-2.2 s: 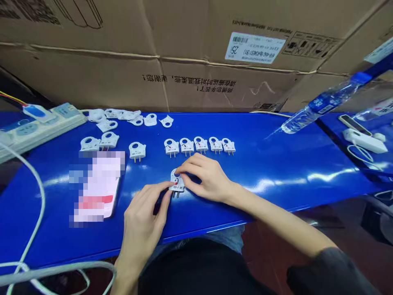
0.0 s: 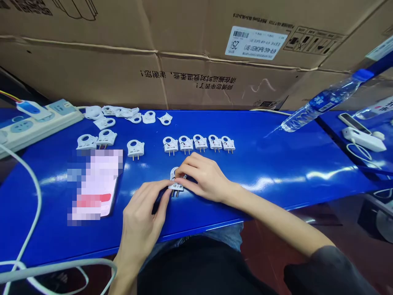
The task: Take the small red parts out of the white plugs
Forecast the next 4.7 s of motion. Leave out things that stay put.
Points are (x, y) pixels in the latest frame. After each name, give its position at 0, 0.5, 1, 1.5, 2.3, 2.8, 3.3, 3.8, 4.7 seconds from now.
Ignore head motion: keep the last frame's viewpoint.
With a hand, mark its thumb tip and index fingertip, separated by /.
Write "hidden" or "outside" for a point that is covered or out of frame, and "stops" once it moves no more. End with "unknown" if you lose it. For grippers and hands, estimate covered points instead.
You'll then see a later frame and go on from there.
white plug with ring top: (176, 180) (176, 180) (176, 180) (162, 173) (154, 161) (152, 147) stops
white plug with ring top: (136, 148) (136, 148) (136, 148) (136, 148) (136, 148) (136, 148) (134, 147) (169, 172) (183, 172)
left hand: (170, 192)/(174, 183) (169, 191)/(173, 182) (169, 192)/(175, 183) (155, 182)/(154, 175) (162, 180)/(156, 164) (165, 167)/(154, 148) (148, 166)/(141, 147) (167, 185)/(169, 174) (178, 188)/(180, 181)
right hand: (176, 179)/(177, 178) (180, 175)/(173, 174) (176, 178)/(175, 175) (184, 168)/(179, 164) (183, 171)/(180, 170) (183, 172)/(181, 171) (184, 172)/(181, 172) (185, 166)/(183, 167) (183, 169)/(182, 169)

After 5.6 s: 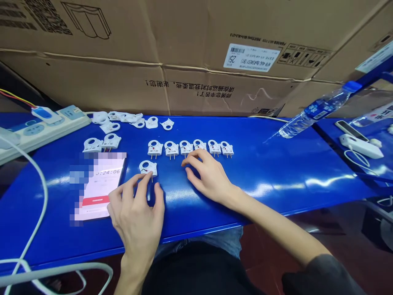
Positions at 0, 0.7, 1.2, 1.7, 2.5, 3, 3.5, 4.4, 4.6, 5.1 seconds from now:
white plug with ring top: (148, 169) (141, 162) (138, 156) (136, 151) stops
left hand: (157, 185)/(153, 172) (159, 184)/(147, 165) (160, 177)/(145, 159) (159, 166)/(154, 148) (160, 169)/(160, 150) (158, 172)/(159, 153) (161, 176)/(163, 156) (173, 192)/(170, 171) (179, 197)/(176, 174) (179, 197)/(176, 177)
right hand: (189, 167)/(182, 166) (188, 169)/(181, 167) (186, 173)/(181, 170) (182, 176)/(178, 171) (187, 178)/(181, 170) (194, 189)/(194, 169) (194, 192)/(195, 171) stops

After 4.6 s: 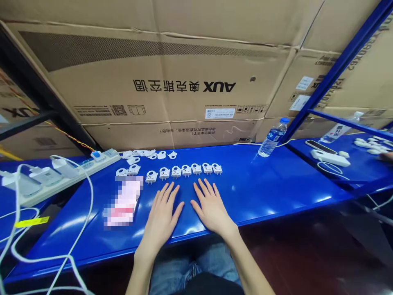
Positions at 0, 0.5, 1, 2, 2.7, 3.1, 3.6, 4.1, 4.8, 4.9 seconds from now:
white plug with ring top: (217, 169) (217, 169) (217, 169) (217, 169) (217, 169) (217, 169) (216, 168) (216, 168) (192, 195) (192, 195)
left hand: (182, 202)/(180, 187) (183, 203)/(180, 189) (181, 203)/(180, 190) (153, 195)/(163, 180) (184, 203)/(184, 184) (184, 202)/(183, 182) (183, 202)/(182, 182) (183, 203)/(183, 183) (191, 201)/(182, 195) (193, 201)/(184, 195)
right hand: (191, 200)/(194, 184) (192, 200)/(194, 183) (191, 200)/(193, 184) (220, 185)/(207, 169) (189, 199)/(188, 183) (210, 171)/(206, 169) (216, 165)/(215, 166) (215, 165)/(215, 167) (192, 189)/(190, 190) (193, 189)/(190, 189)

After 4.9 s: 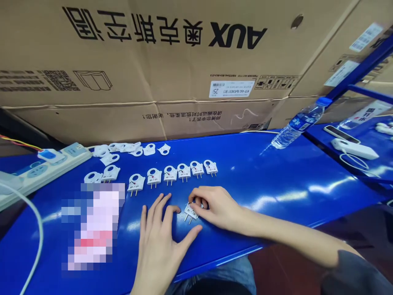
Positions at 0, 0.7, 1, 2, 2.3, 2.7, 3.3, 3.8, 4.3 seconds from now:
white plug with ring top: (192, 211) (190, 213) (181, 205) (187, 205) (188, 207) (196, 185) (225, 163) stops
left hand: (195, 222)/(181, 213) (189, 220)/(185, 210) (183, 215)/(171, 210) (186, 218)/(180, 210) (185, 220)/(181, 211) (188, 220)/(186, 206) stops
right hand: (193, 204)/(189, 204) (193, 206)/(192, 206) (199, 199)/(197, 200) (189, 220)/(185, 193) (188, 227)/(184, 195) (197, 197)/(192, 175) (227, 169)/(219, 158) (213, 177)/(206, 157) (211, 179)/(205, 157)

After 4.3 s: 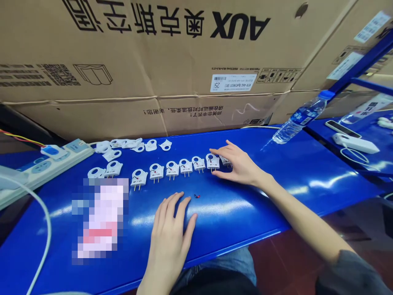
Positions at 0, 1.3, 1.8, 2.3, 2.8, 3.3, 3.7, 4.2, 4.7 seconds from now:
white plug with ring top: (212, 161) (187, 199) (190, 201) (185, 197) (177, 197) (191, 199) (209, 163) (214, 160) (214, 160)
small red wired part: hidden (186, 198) (189, 201) (192, 195) (196, 194) stops
left hand: (192, 215)/(190, 198) (186, 213)/(188, 199) (194, 215)/(192, 199) (184, 211)/(183, 200) (178, 211)/(175, 200) (188, 213)/(190, 201) (186, 212)/(185, 197) (186, 214)/(185, 196) (189, 215)/(188, 199)
right hand: (213, 173)/(207, 151) (193, 201)/(187, 195) (192, 203)/(189, 202) (196, 194)/(196, 194) (198, 191)/(194, 186) (192, 209)/(184, 186) (212, 171)/(204, 155) (220, 165)/(210, 151) (200, 174)/(195, 155)

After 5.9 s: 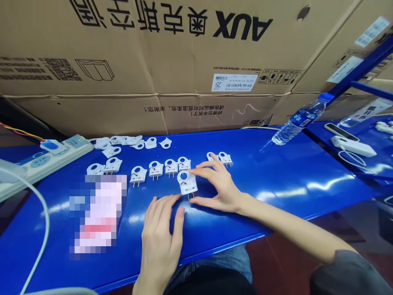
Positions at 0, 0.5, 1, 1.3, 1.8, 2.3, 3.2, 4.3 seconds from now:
white plug with ring top: (187, 182) (182, 194) (187, 196) (185, 196) (178, 193) (185, 195) (200, 160) (199, 163)
small red wired part: (184, 183) (181, 195) (187, 198) (188, 198) (192, 192) stops
left hand: (179, 210)/(181, 196) (182, 208)/(178, 200) (186, 210)/(184, 202) (183, 208)/(181, 202) (177, 207)/(172, 200) (183, 209)/(181, 201) stops
right hand: (190, 202)/(190, 173) (187, 215)/(182, 192) (190, 200)/(189, 196) (193, 198)/(191, 197) (193, 195)/(190, 183) (188, 208)/(183, 181) (205, 168)/(200, 159) (185, 180)/(183, 156)

